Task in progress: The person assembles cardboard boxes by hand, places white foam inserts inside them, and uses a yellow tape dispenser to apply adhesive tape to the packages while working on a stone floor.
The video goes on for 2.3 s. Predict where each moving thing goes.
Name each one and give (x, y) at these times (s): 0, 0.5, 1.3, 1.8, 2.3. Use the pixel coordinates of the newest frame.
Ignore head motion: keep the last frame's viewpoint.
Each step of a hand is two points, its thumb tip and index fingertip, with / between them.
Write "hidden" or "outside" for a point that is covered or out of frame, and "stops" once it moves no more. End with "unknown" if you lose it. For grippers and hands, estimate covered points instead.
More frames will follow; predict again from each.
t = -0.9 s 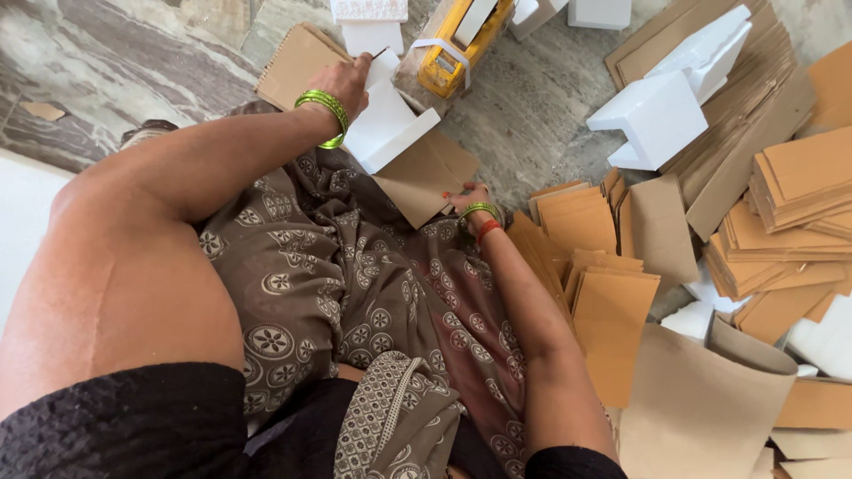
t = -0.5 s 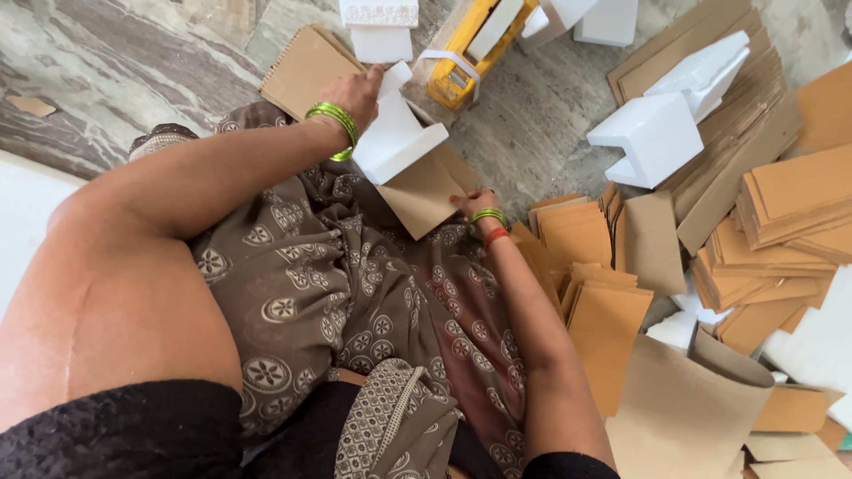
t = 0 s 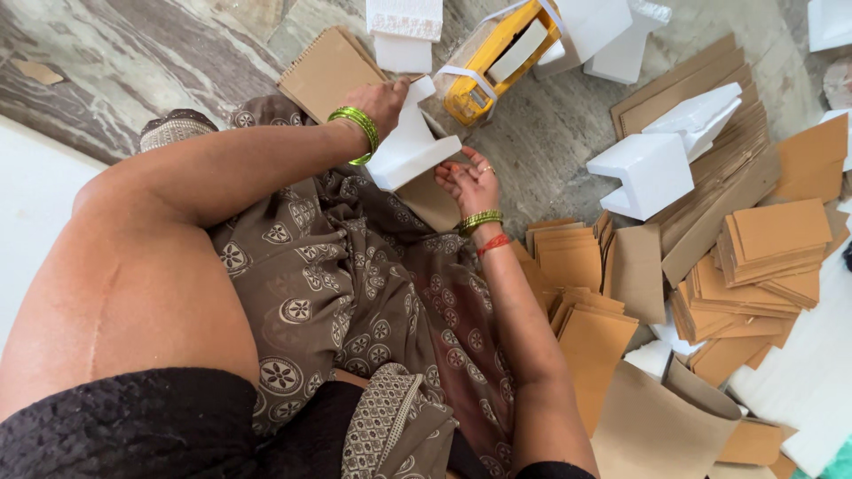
white foam insert: (410, 141) (392, 160) (426, 168) (458, 170) (447, 173)
left hand: (390, 101)/(402, 79) (386, 128)/(424, 112) (399, 192)/(463, 142) (413, 196)/(481, 145) (405, 202)/(474, 146)
right hand: (456, 168)/(463, 149) (397, 203)/(414, 178) (396, 204)/(411, 186) (525, 273)/(527, 270) (550, 332)/(555, 337)

